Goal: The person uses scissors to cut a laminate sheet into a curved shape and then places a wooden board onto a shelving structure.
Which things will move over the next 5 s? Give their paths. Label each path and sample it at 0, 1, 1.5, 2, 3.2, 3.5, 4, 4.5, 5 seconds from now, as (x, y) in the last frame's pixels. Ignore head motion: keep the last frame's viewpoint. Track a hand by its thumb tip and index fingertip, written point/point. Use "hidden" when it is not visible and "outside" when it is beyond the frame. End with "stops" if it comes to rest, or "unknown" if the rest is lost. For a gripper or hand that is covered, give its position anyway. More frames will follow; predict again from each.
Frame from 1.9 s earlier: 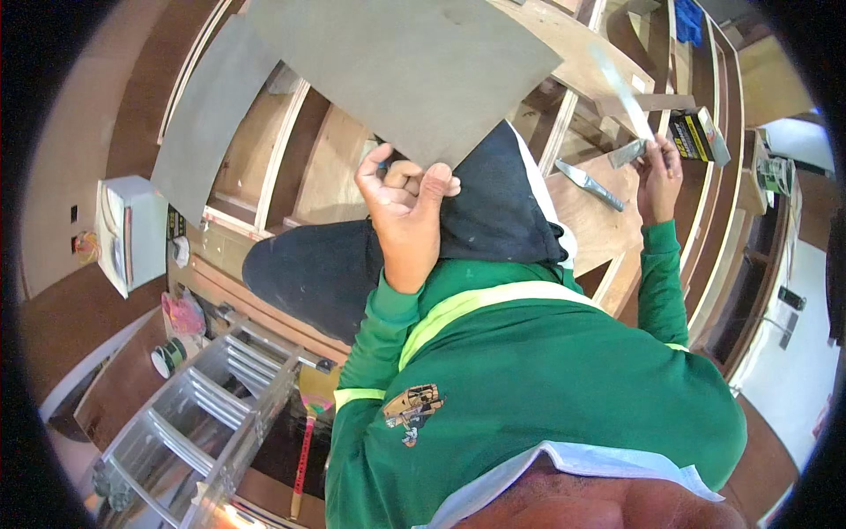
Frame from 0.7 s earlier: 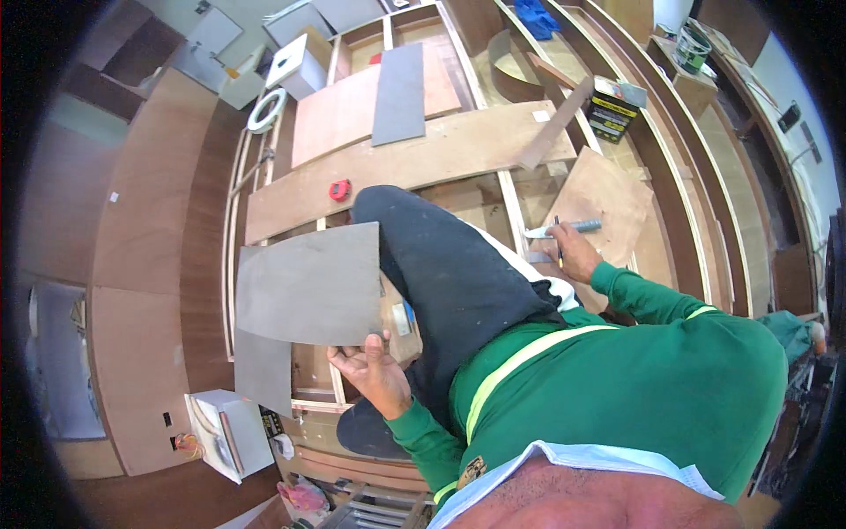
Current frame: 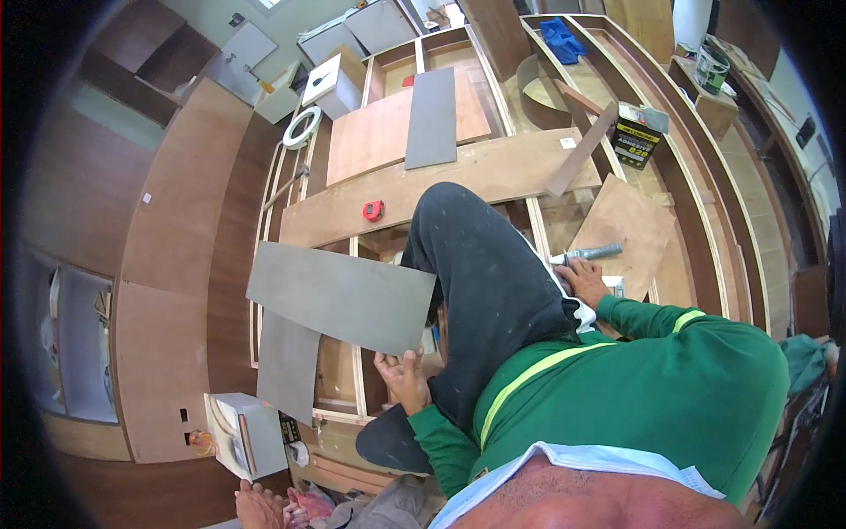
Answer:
gray laminate sheet: (344, 296) (377, 286) (378, 288) (373, 293) (357, 328) (386, 448) outside outside outside
left hand: (410, 352)/(383, 342) (422, 342)/(411, 328) (407, 340)/(409, 329) (401, 345)/(404, 333) (341, 385)/(343, 377) (358, 528)/(359, 506) outside outside outside
right hand: (562, 287)/(560, 268) (570, 293)/(564, 271) (563, 294)/(559, 277) (559, 290)/(556, 272) (550, 300)/(545, 280) (580, 291)/(574, 276) (577, 244)/(574, 234) (544, 235)/(544, 228) (358, 412)/(358, 410)

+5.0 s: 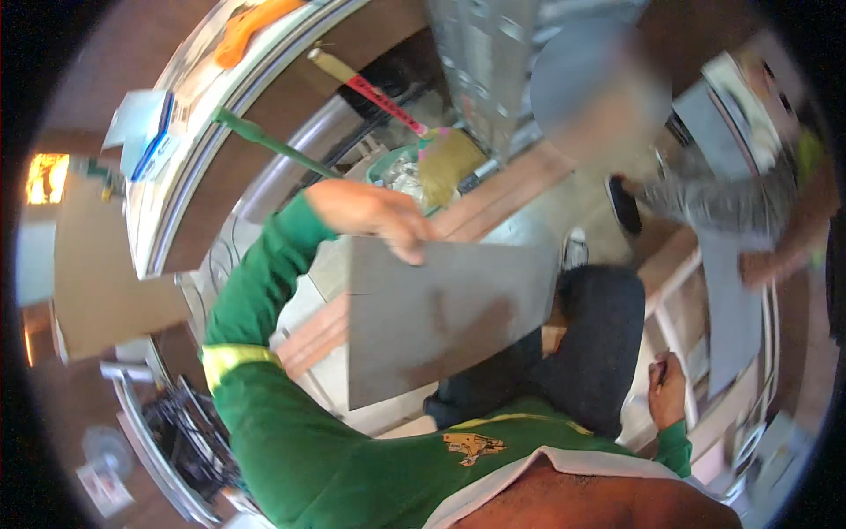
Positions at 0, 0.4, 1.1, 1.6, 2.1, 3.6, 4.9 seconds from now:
gray laminate sheet: (443, 315) (401, 345) (292, 498) outside outside outside outside
black pencil: (660, 372) hidden hidden hidden (209, 503) (257, 518) outside
left hand: (423, 262)/(418, 274) (391, 333)/(402, 344) outside/(351, 528) outside outside outside outside
right hand: (659, 364)/(660, 361) (690, 343)/(691, 338) (449, 163)/(460, 157) (266, 291)/(271, 286) (217, 508)/(217, 503) (260, 517)/(261, 516) outside

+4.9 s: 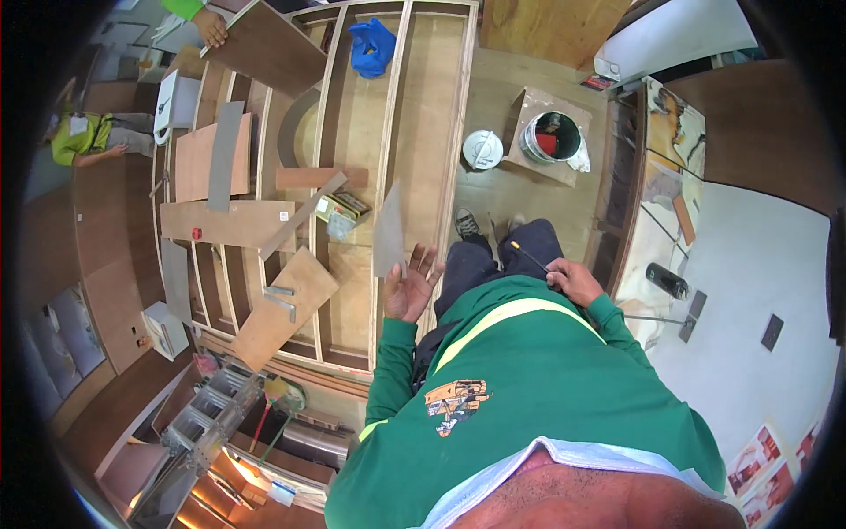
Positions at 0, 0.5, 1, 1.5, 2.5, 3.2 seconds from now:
gray laminate sheet: (389, 231) (382, 210) (348, 193) (343, 221) (435, 220) (464, 213)
black pencil: (531, 258) (447, 222) (429, 236) (417, 252) (508, 216) (544, 210)
left hand: (396, 264)/(404, 259) (395, 236)/(398, 208) (354, 222)/(369, 220) (356, 250)/(369, 245) (451, 244)/(460, 232) (487, 235)/(498, 228)
right hand: (552, 276)/(548, 271) (484, 224)/(477, 221) (474, 226)/(472, 221) (465, 192)/(465, 186) (454, 27)/(461, 26) (381, 53)/(374, 53)

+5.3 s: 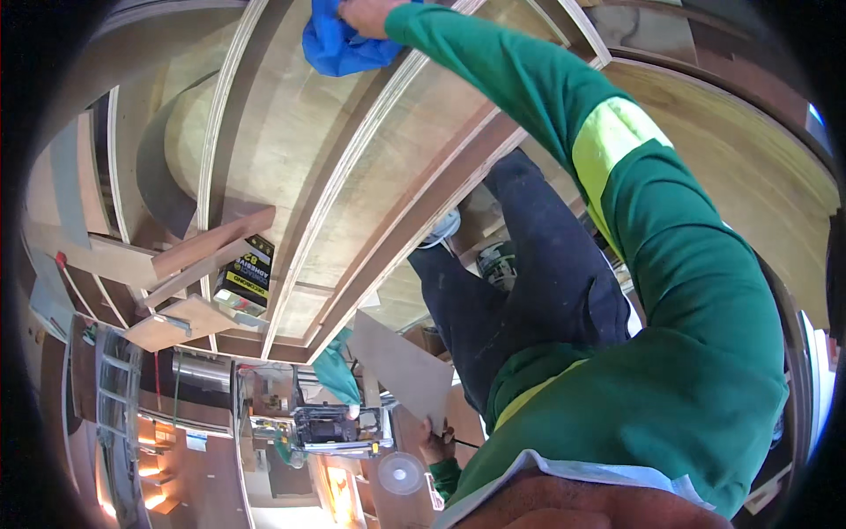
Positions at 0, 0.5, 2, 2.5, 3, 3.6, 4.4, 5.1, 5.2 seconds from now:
gray laminate sheet: (403, 370) (390, 365) (387, 366) (392, 371) (404, 370) (405, 375) (371, 358) (341, 349) (344, 334)
black pencil: (464, 443) (448, 442) (443, 443) (433, 425) (455, 425) (469, 434) (439, 397) (449, 371) (460, 362)
black-handled scissors: hidden hidden hidden hidden hidden hidden (537, 264) (582, 271) (575, 296)
blue tool bag: (346, 40) (375, 18) (388, 16) (388, 16) (388, 16) outside (393, 19) stops
left hand: (419, 419)/(423, 414) (408, 417)/(413, 410) (402, 416)/(407, 408) (399, 410)/(404, 396) (413, 412)/(422, 395) (425, 426)/(435, 411) (390, 392)/(379, 368) (387, 360)/(394, 351) (401, 348)/(408, 339)
right hand: (360, 18)/(354, 8) (403, 5)/(402, 6) outside (499, 188)/(491, 170) outside outside (584, 275)/(567, 261) (587, 284)/(575, 263) (579, 307)/(574, 286)

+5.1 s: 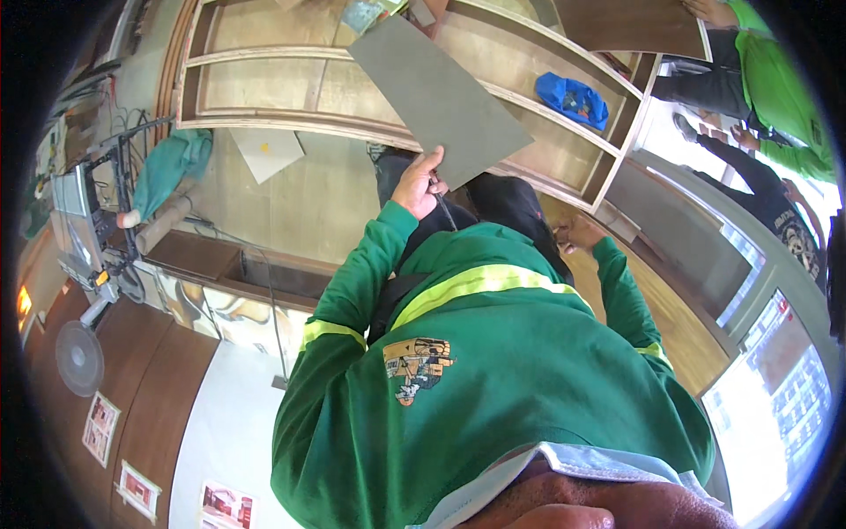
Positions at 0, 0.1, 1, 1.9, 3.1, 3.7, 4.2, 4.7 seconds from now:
gray laminate sheet: (439, 103) (441, 106) (450, 112) (451, 122) stops
black pencil: (444, 210) (448, 217) (464, 226) (458, 226) (455, 228) stops
black-handled scissors: (555, 231) (556, 232) (506, 198) (489, 189) stops
left hand: (438, 146)/(439, 153) (443, 158)/(445, 162) (471, 175)/(474, 172) (466, 174)/(469, 172) stops
right hand: (557, 237)/(548, 230) (561, 234)/(555, 230) (513, 221)/(513, 219) (497, 211)/(500, 213) (496, 205)/(495, 204) (494, 209)/(499, 209) stops

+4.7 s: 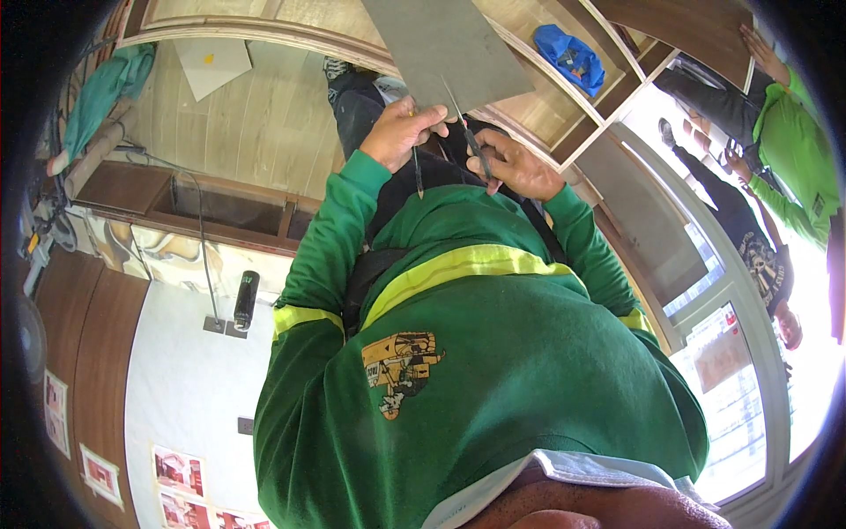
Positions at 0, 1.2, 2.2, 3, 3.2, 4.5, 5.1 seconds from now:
gray laminate sheet: (447, 53) (448, 53) (616, 144) (659, 91) outside hidden hidden
black pencil: (418, 172) (418, 175) (529, 203) (547, 202) (496, 97) (607, 124) (635, 156)
black-handled scissors: (471, 135) (471, 136) (606, 258) (620, 248) (630, 268) (670, 112) (663, 107)
left hand: (445, 109)/(446, 108) (448, 111)/(448, 108) (581, 207)/(584, 197) (609, 174)/(598, 161) (561, 9)/(544, 5) (709, 37)/(698, 27) (746, 84)/(729, 66)
right hand: (470, 162)/(476, 159) (472, 161)/(474, 157) (606, 291)/(596, 253) (611, 290)/(618, 246) (619, 302)/(625, 254) (646, 188)/(628, 96) (653, 184)/(626, 74)

